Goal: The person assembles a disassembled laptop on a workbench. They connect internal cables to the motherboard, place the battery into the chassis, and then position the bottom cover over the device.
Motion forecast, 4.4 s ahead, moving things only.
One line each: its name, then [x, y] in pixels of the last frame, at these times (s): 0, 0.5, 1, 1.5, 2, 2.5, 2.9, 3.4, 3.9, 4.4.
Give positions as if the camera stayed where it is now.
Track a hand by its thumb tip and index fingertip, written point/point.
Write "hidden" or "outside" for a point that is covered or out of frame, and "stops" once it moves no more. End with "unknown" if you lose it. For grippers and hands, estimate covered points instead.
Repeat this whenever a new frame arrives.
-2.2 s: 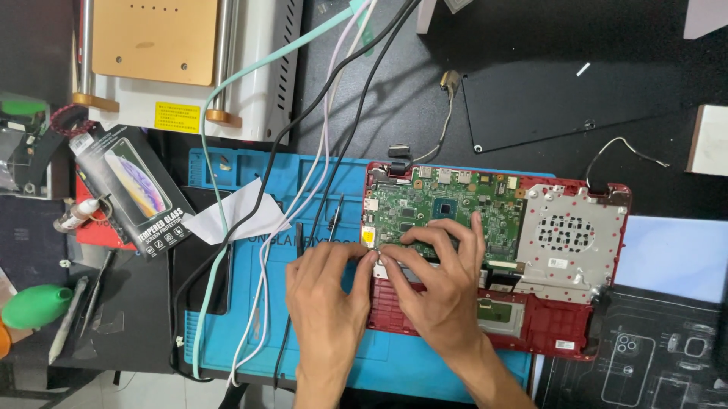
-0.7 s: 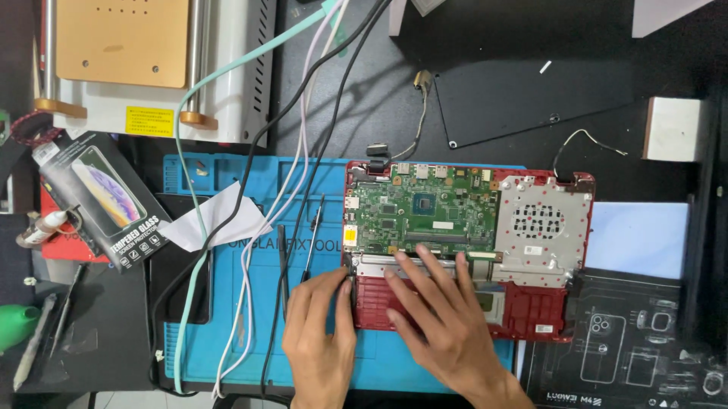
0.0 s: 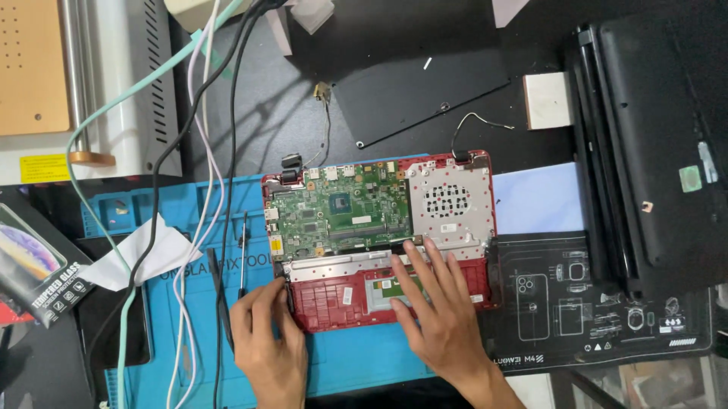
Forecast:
left hand: [281, 295]/[276, 280] [334, 294]/[333, 271] [394, 285]/[396, 249] [393, 281]/[394, 249] [391, 277]/[388, 257] [389, 279]/[388, 259] [372, 275]/[366, 249] [354, 273]/[342, 242] [338, 286]/[331, 258] [334, 286]/[330, 260]
right hand: [393, 301]/[395, 258] [398, 298]/[401, 257] [405, 302]/[405, 265] [405, 299]/[405, 261] [410, 298]/[414, 264] [413, 293]/[413, 261] [405, 286]/[407, 250] [385, 262]/[389, 223] [402, 275]/[402, 234] [403, 271]/[406, 238]

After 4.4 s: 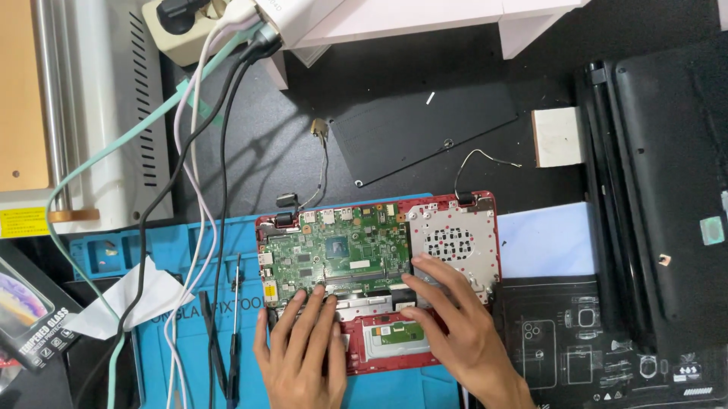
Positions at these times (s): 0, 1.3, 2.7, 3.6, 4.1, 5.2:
black-handled screwdriver: [235, 332] [235, 332] [240, 352] [335, 342] [224, 346] [222, 327]
left hand: [334, 328]/[330, 300] [328, 330]/[330, 302] [239, 364]/[232, 350] [326, 354]/[327, 337] [225, 353]/[212, 352] [478, 270]/[483, 229]
right hand: [407, 313]/[410, 278] [407, 317]/[409, 286] [329, 318]/[317, 296] [385, 310]/[387, 304] [367, 311]/[357, 271] [679, 283]/outside

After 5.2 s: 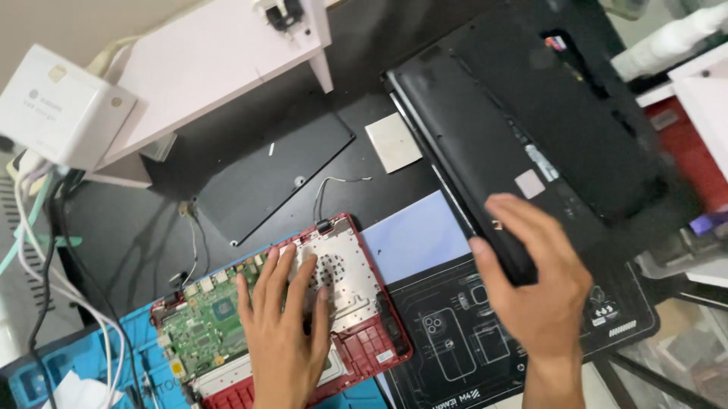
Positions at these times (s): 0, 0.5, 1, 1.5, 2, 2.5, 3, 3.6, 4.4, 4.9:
flat black laptop battery: [557, 125] [557, 125] [460, 249] [387, 343] outside [292, 386] [287, 380] [281, 377] [283, 397] [280, 382]
left hand: [322, 293]/[308, 258] [327, 294]/[320, 263] [225, 386]/[212, 366] outside outside outside outside outside outside outside
right hand: [475, 244]/[495, 207] [555, 193]/[629, 131] unknown

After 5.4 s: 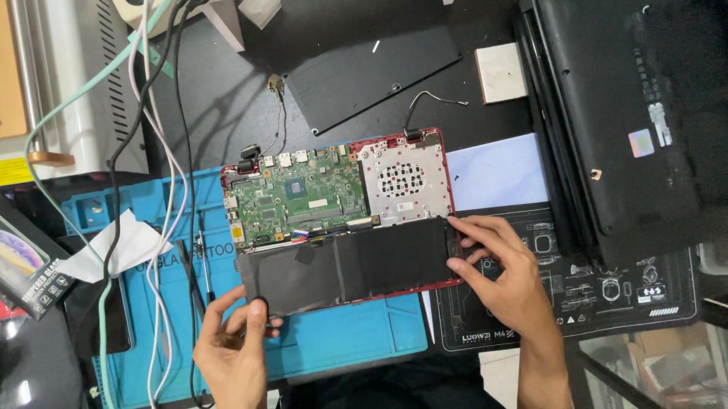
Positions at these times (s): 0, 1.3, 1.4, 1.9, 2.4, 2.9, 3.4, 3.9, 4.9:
left hand: [260, 302]/[249, 288] [280, 298]/[245, 277] [278, 300]/[244, 279] [269, 300]/[248, 283] [279, 296]/[240, 263] [291, 296]/[252, 251] [290, 294]/[249, 253] [280, 297]/[250, 264] [240, 292]/[221, 278]
right hand: [451, 263]/[451, 220] [441, 272]/[444, 215] [441, 273]/[442, 216] [441, 271]/[444, 219] [445, 270]/[446, 215] [449, 274]/[445, 218] [446, 273]/[440, 217] [366, 294]/[358, 249] [346, 320]/[340, 258]

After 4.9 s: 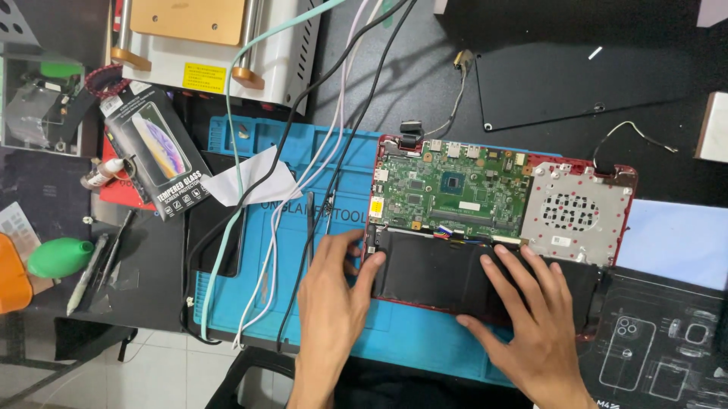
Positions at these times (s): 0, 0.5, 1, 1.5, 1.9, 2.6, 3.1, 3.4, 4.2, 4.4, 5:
left hand: [376, 255]/[357, 232] [386, 259]/[359, 242] [386, 265]/[362, 239] [408, 271]/[415, 230] [434, 265]/[445, 224] [441, 254]/[446, 221] [447, 253]/[451, 220] [450, 247]/[451, 222] [447, 259]/[443, 231] [445, 266]/[439, 230] [440, 274]/[436, 231]
right hand: [460, 321]/[485, 260] [460, 320]/[479, 259] [459, 315]/[479, 259] [460, 294]/[474, 255] [454, 269]/[465, 233] [455, 270]/[461, 238] [459, 267]/[466, 235] [459, 266]/[466, 232] [456, 267]/[463, 233] [454, 266]/[456, 236] [451, 268]/[454, 240]

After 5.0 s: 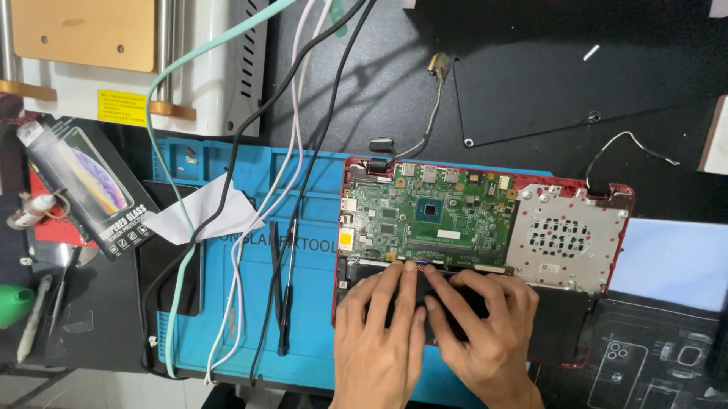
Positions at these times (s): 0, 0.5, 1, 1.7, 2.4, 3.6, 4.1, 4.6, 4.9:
left hand: [418, 311]/[411, 266] [420, 312]/[411, 267] [422, 307]/[410, 266] [425, 309]/[413, 265] [427, 308]/[416, 261] [427, 305]/[409, 266] [425, 307]/[409, 266] [425, 302]/[409, 264] [427, 295]/[414, 262]

